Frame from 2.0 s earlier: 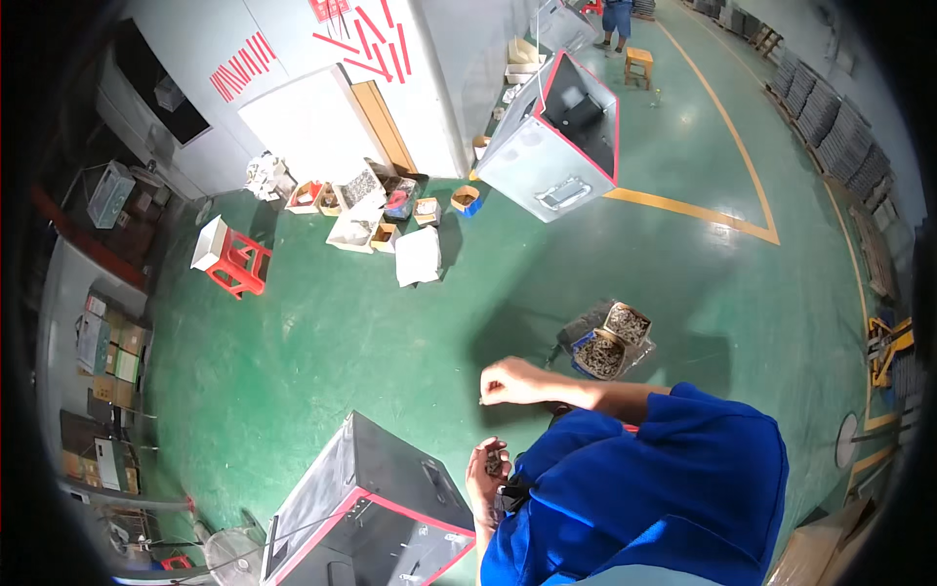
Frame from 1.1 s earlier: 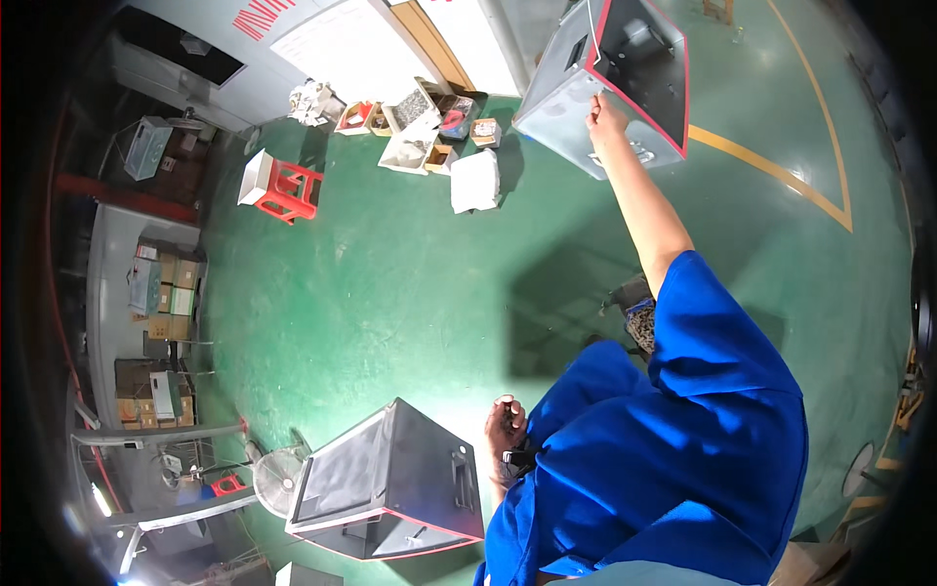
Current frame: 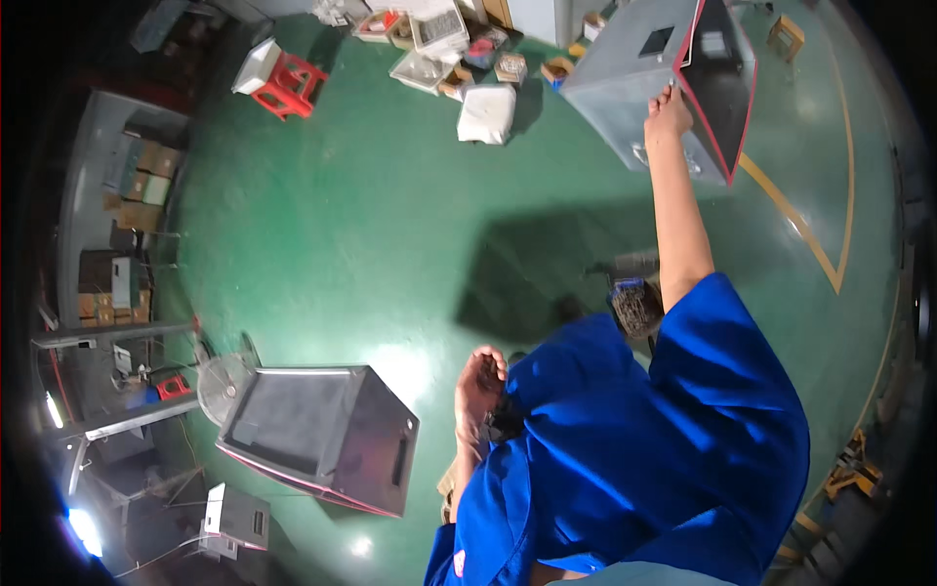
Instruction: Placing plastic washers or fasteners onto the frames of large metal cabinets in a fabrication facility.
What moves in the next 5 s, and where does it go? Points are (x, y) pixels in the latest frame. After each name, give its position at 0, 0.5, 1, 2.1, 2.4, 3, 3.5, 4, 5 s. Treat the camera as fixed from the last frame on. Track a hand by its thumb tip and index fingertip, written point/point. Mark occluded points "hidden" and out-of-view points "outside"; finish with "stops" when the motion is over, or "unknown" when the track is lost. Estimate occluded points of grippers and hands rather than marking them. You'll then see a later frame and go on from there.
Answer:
handful of small beige plugs: (488, 375) hidden hidden hidden hidden hidden hidden hidden (568, 340)
small beige plug: (671, 85) (632, 108) (595, 133) (595, 133) hidden hidden hidden hidden hidden
small beige plug: hidden hidden hidden (499, 245) (487, 97) hidden hidden hidden hidden
left hand: (474, 355)/(488, 352) (487, 350)/(495, 365) (522, 334)/(520, 356) (496, 325)/(502, 349) (481, 331)/(490, 352) (478, 335)/(487, 354) (470, 343)/(481, 360) (488, 322)/(491, 345) (567, 315)/(579, 313)
right hand: (674, 83)/(670, 88) (676, 215)/(671, 221) (660, 285)/(666, 282) (502, 238)/(507, 240) (485, 93)/(487, 93) (520, 79)/(523, 82) (518, 87)/(517, 77) (373, 266)/(381, 260) (617, 342)/(620, 342)

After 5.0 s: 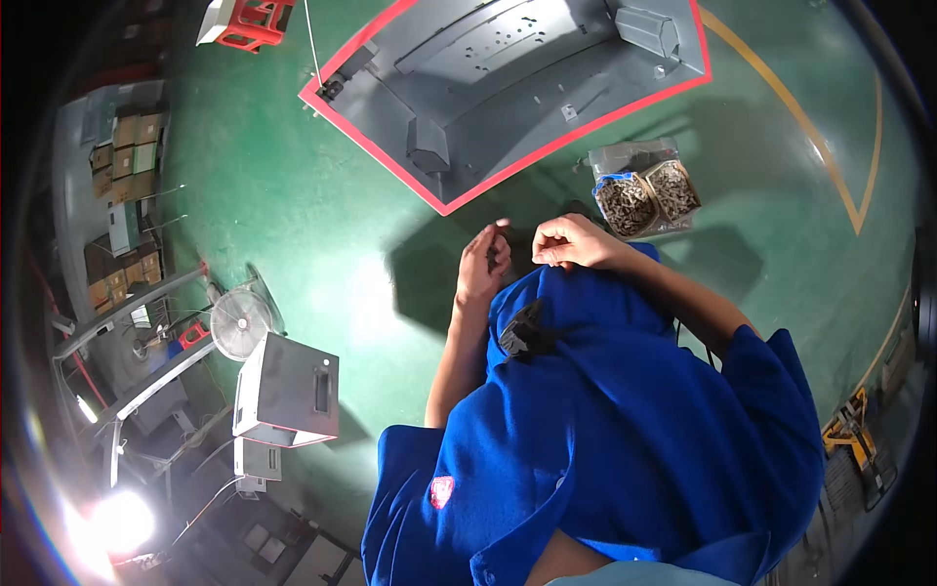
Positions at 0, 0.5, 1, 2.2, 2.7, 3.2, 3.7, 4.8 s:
handful of small beige plugs: (492, 256) hidden hidden (583, 181) (581, 150) (574, 168) (571, 184) (559, 202)
small beige plug: hidden hidden hidden hidden hidden outside outside (501, 14)
left hand: (488, 227)/(505, 224) (473, 225)/(487, 218) (467, 242)/(478, 236) (539, 145)/(597, 139) (539, 111)/(596, 111) (568, 146)/(588, 149) (564, 162)/(577, 164) (552, 181)/(567, 179)
right hand: (538, 260)/(545, 259) (538, 275)/(535, 270) (544, 276)/(553, 270) (626, 161)/(619, 150) (615, 146)/(615, 131) outside outside (509, 14)/(509, 13)

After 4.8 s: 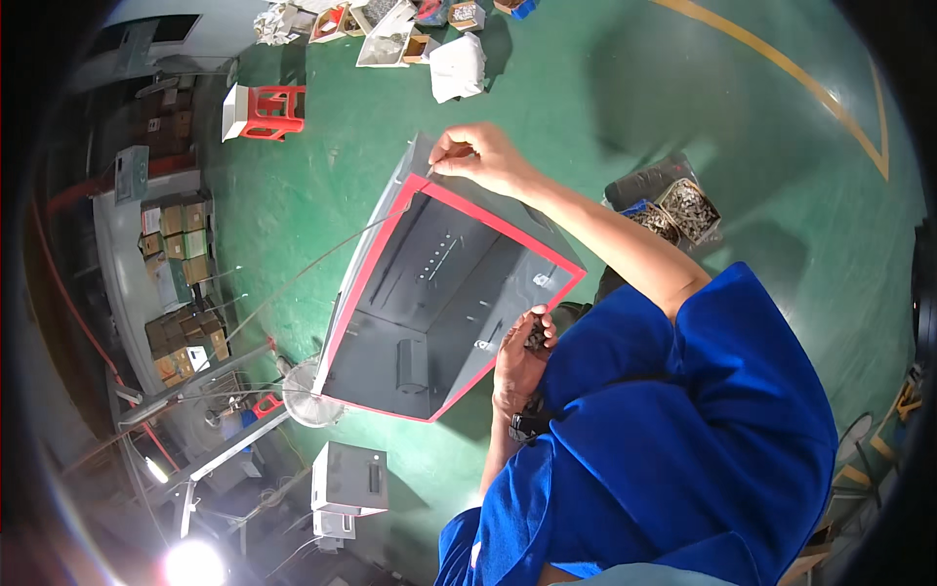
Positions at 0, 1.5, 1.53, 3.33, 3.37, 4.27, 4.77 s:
handful of small beige plugs: (536, 335) (527, 356) (527, 357) (527, 349) (526, 351) (510, 359) (516, 343)
small beige plug: (430, 170) (425, 218) (424, 219) hidden hidden (461, 366) (461, 366)
left hand: (527, 316)/(542, 310) (522, 328)/(541, 322) (523, 328)/(542, 322) (491, 341)/(525, 317) (490, 342)/(523, 317) (484, 356)/(500, 329) (494, 337)/(507, 318)
right hand: (438, 167)/(439, 164) (428, 216)/(426, 215) (427, 218)/(426, 217) (510, 324)/(509, 315) (514, 335)/(511, 327) (513, 353)/(507, 348) (521, 341)/(520, 337)

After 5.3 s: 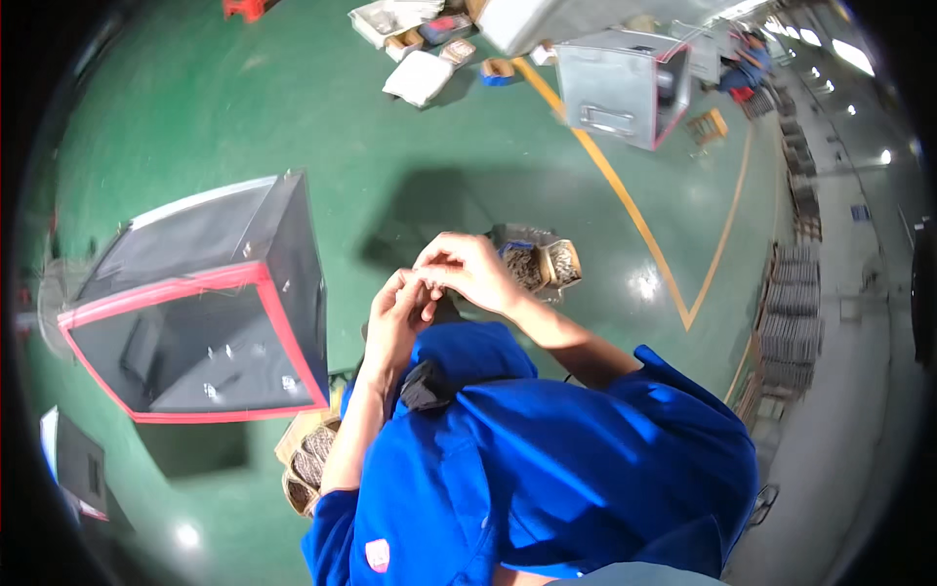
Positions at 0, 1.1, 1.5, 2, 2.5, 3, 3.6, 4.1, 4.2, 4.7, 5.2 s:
handful of small beige plugs: hidden hidden (454, 215) (461, 218) (461, 229) (474, 227) (491, 208) stops
small beige plug: hidden (523, 139) (636, 98) (624, 88) (611, 76) hidden hidden (521, 42) stops
small beige plug: hidden (475, 184) (465, 180) (470, 184) (468, 194) (482, 197) (538, 125) (597, 94) (595, 96) hidden hidden
left hand: (416, 276)/(427, 284) (458, 189)/(468, 196) (451, 185)/(464, 192) (456, 188)/(468, 197) (454, 198)/(466, 206) (466, 200)/(481, 213) (488, 179)/(502, 194) (481, 177)/(505, 173) (481, 177)/(507, 172) (479, 185)/(503, 178) (467, 187)/(497, 169)
right hand: (425, 271)/(423, 269) (533, 138)/(532, 140) (635, 101)/(634, 101) (624, 91)/(623, 92) (614, 82)/(613, 82) (530, 115)/(521, 122) (543, 126)/(541, 125) (604, 94)/(601, 89) (601, 94)/(599, 90) (584, 98)/(587, 98) (569, 79)/(568, 74)

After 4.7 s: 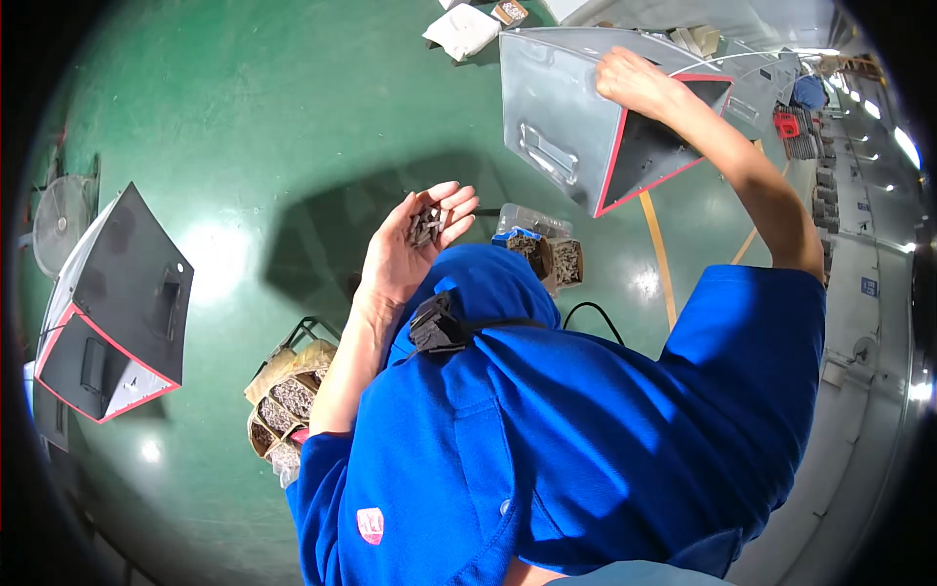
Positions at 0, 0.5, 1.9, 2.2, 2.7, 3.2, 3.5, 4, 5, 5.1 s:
handful of small beige plugs: (425, 226) (427, 227) hidden hidden hidden hidden hidden hidden hidden (536, 213)
left hand: (413, 193)/(455, 185) (387, 197)/(445, 172) (441, 194)/(467, 191) (463, 193)/(490, 190) (489, 199)/(510, 195) (503, 191)/(522, 189) (510, 193)/(529, 192) (504, 225)/(521, 228) (499, 197)/(528, 209) (512, 187)/(545, 197)
right hand: (613, 86)/(616, 87) (599, 57)/(599, 51) (438, 241)/(444, 233) (464, 234)/(465, 224) (498, 236)/(500, 231) (527, 224)/(528, 220) (527, 222)/(532, 220) (513, 247)/(511, 246) (537, 217)/(537, 210) (547, 202)/(548, 197)

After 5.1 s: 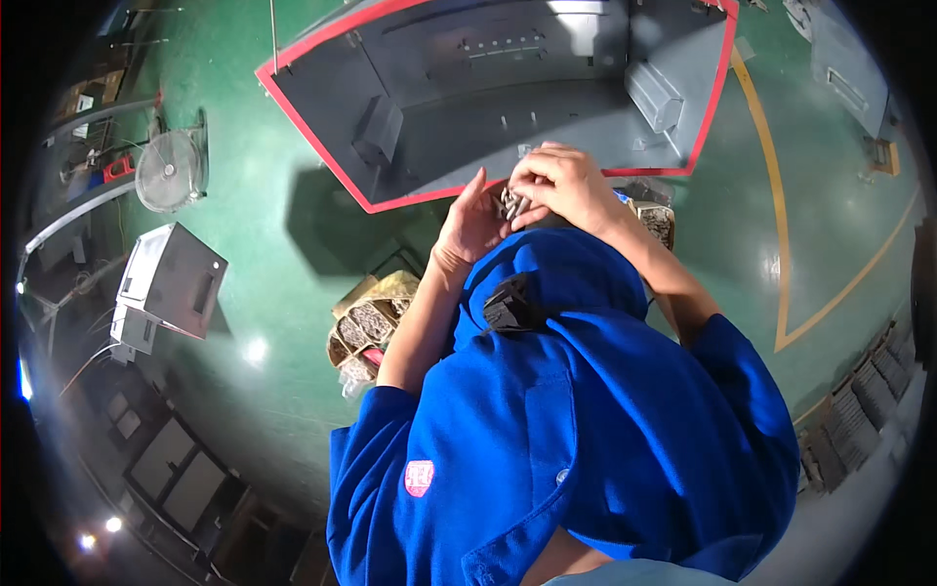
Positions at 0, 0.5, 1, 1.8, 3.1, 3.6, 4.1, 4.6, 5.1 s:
handful of small beige plugs: (512, 204) (533, 190) (561, 177) (602, 157) (610, 157) (577, 183) (563, 177) (540, 190) hidden
small beige plug: hidden hidden hidden (641, 20) (601, 21) (568, 35) (560, 99) hidden hidden
left hand: (478, 169)/(528, 181) (492, 152)/(554, 150) (530, 136)/(568, 133) (591, 129)/(615, 135) (577, 120)/(623, 125) (542, 155)/(586, 146) (536, 157)/(562, 140) (521, 170)/(544, 149) (506, 197)/(503, 164)
right hand: (519, 192)/(523, 183) (550, 196)/(546, 185) (572, 170)/(581, 160) (648, 12)/(650, 16) (616, 26)/(606, 20) (582, 37)/(579, 30) (570, 101)/(573, 96) (546, 95)/(546, 92) (482, 108)/(486, 102)

